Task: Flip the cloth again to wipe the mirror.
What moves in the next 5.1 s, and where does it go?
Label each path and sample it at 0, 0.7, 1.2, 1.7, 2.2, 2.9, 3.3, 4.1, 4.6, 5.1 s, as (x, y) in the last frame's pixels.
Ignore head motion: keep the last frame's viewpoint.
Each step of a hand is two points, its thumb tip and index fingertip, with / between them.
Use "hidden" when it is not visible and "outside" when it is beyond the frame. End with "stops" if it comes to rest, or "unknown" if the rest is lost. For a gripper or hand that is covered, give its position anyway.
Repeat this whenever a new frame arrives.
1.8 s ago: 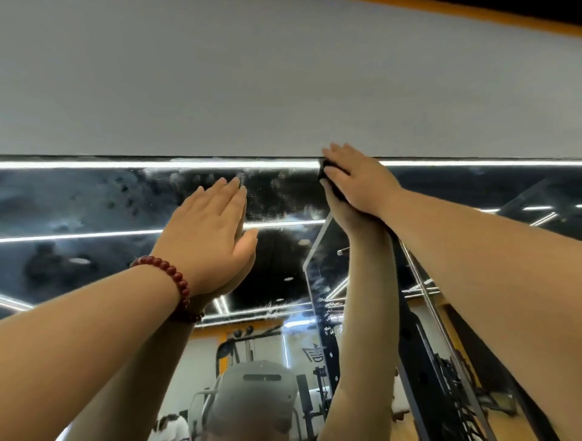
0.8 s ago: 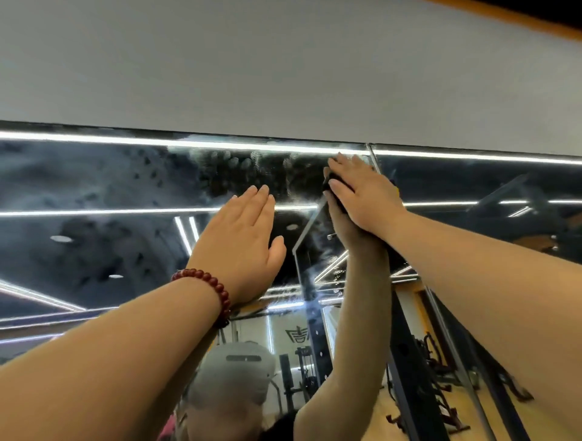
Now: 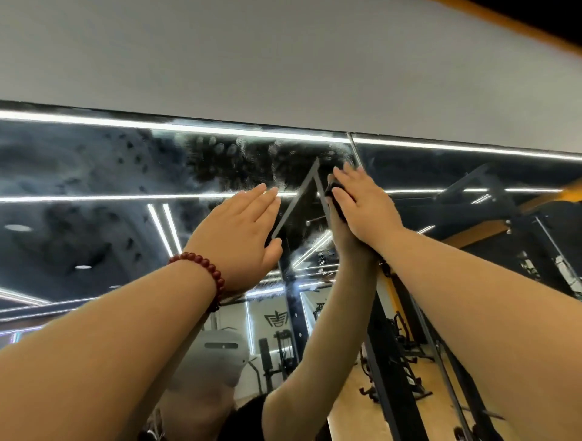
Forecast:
gray and yellow cloth: (338, 193) (338, 244) (347, 227) (377, 233) (399, 263) (378, 288) (361, 328) (381, 391) outside outside
left hand: (284, 232)/(280, 186) (305, 257)/(283, 212) (299, 274)/(281, 228) (297, 284)/(280, 244) (295, 322)/(277, 273) (290, 343)/(271, 293) (296, 366)/(275, 311) (307, 407)/(286, 342) outside/(306, 408) outside
right hand: (335, 186)/(333, 164) (319, 248)/(300, 221) (340, 223)/(328, 199) (361, 223)/(355, 197) (346, 249)/(344, 220) (346, 292)/(327, 263) (328, 364)/(301, 327) (332, 416)/(314, 366) outside/(329, 439) outside/(370, 421)

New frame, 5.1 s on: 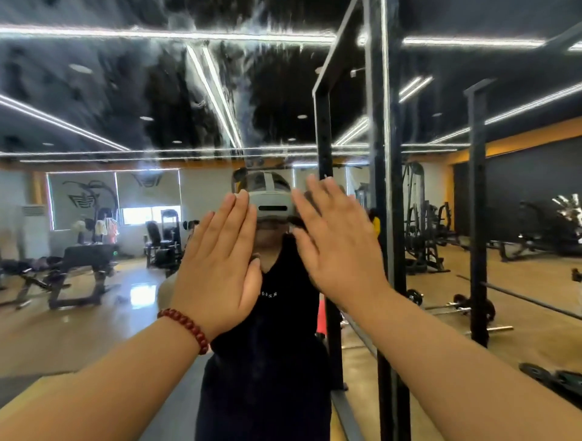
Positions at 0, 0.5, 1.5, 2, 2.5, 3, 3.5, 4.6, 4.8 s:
gray and yellow cloth: (341, 223) (357, 244) (340, 250) (289, 311) (327, 339) (341, 407) outside outside outside
left hand: (257, 252)/(249, 201) (264, 273)/(255, 221) (248, 313)/(252, 260) (229, 361)/(228, 307) (249, 393)/(240, 335) (267, 435)/(261, 377) outside/(252, 415) outside outside
right hand: (299, 228)/(299, 189) (316, 247)/(325, 207) (290, 250)/(292, 211) (253, 332)/(244, 294) (305, 354)/(311, 315) (315, 422)/(322, 382) outside outside outside

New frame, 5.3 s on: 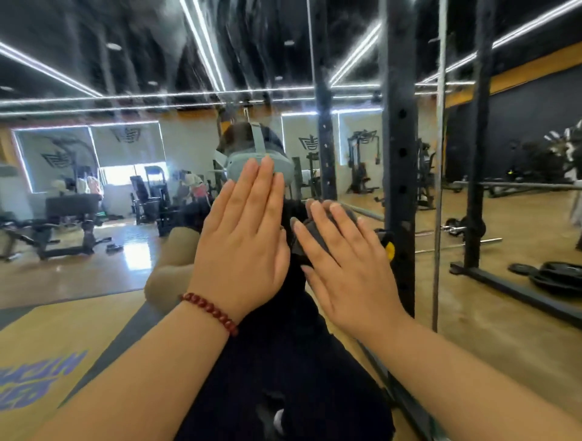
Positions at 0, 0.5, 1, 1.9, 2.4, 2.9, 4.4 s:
gray and yellow cloth: (338, 235) (336, 262) (374, 213) (341, 277) (337, 291) (336, 347) (376, 424)
left hand: (281, 220)/(271, 166) (265, 263)/(252, 211) (282, 287)/(261, 235) (273, 327)/(261, 280) (263, 359)/(256, 312) (274, 382)/(257, 334) (282, 436)/(281, 392)
right hand: (305, 257)/(300, 214) (292, 291)/(274, 252) (354, 225)/(365, 178) (306, 289)/(305, 245) (304, 303)/(303, 263) (307, 364)/(299, 329) outside/(344, 409)

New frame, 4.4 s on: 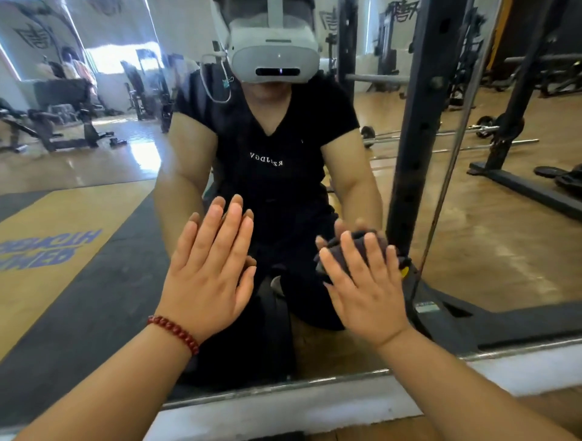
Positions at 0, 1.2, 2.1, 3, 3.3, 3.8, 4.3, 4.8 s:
gray and yellow cloth: (359, 256) (267, 282) (371, 312) (347, 364) (319, 409) outside outside outside
left hand: (252, 257)/(247, 207) (201, 297)/(194, 256) (271, 317)/(222, 295) (281, 388)/(275, 337) outside/(278, 399) outside outside outside/(202, 425)
right hand: (325, 273)/(324, 239) (249, 303)/(218, 281) (362, 308)/(392, 287) (343, 373)/(365, 334) (321, 418)/(309, 378) outside outside unknown

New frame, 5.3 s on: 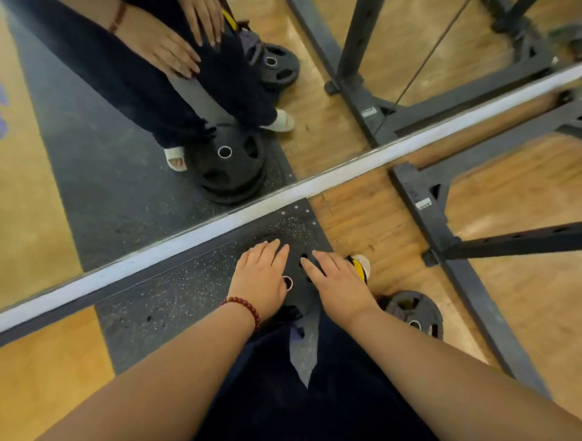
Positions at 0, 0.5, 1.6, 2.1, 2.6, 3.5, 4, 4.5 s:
gray and yellow cloth: (353, 268) hidden (290, 304) (274, 326) (274, 317) (313, 317) (323, 303) (315, 301)
left hand: (285, 271)/(286, 236) (276, 297)/(284, 262) (281, 286)/(294, 281) (261, 296)/(275, 297) (264, 288)/(280, 294) (302, 300)/(303, 289) (317, 292)/(315, 290) (311, 293)/(309, 290)
right hand: (328, 300)/(305, 263) (319, 322)/(302, 282) (325, 295)/(346, 273) (309, 317)/(295, 317) (301, 321)/(325, 291) (336, 313)/(343, 315) (338, 303)/(339, 302) (326, 302)/(328, 302)

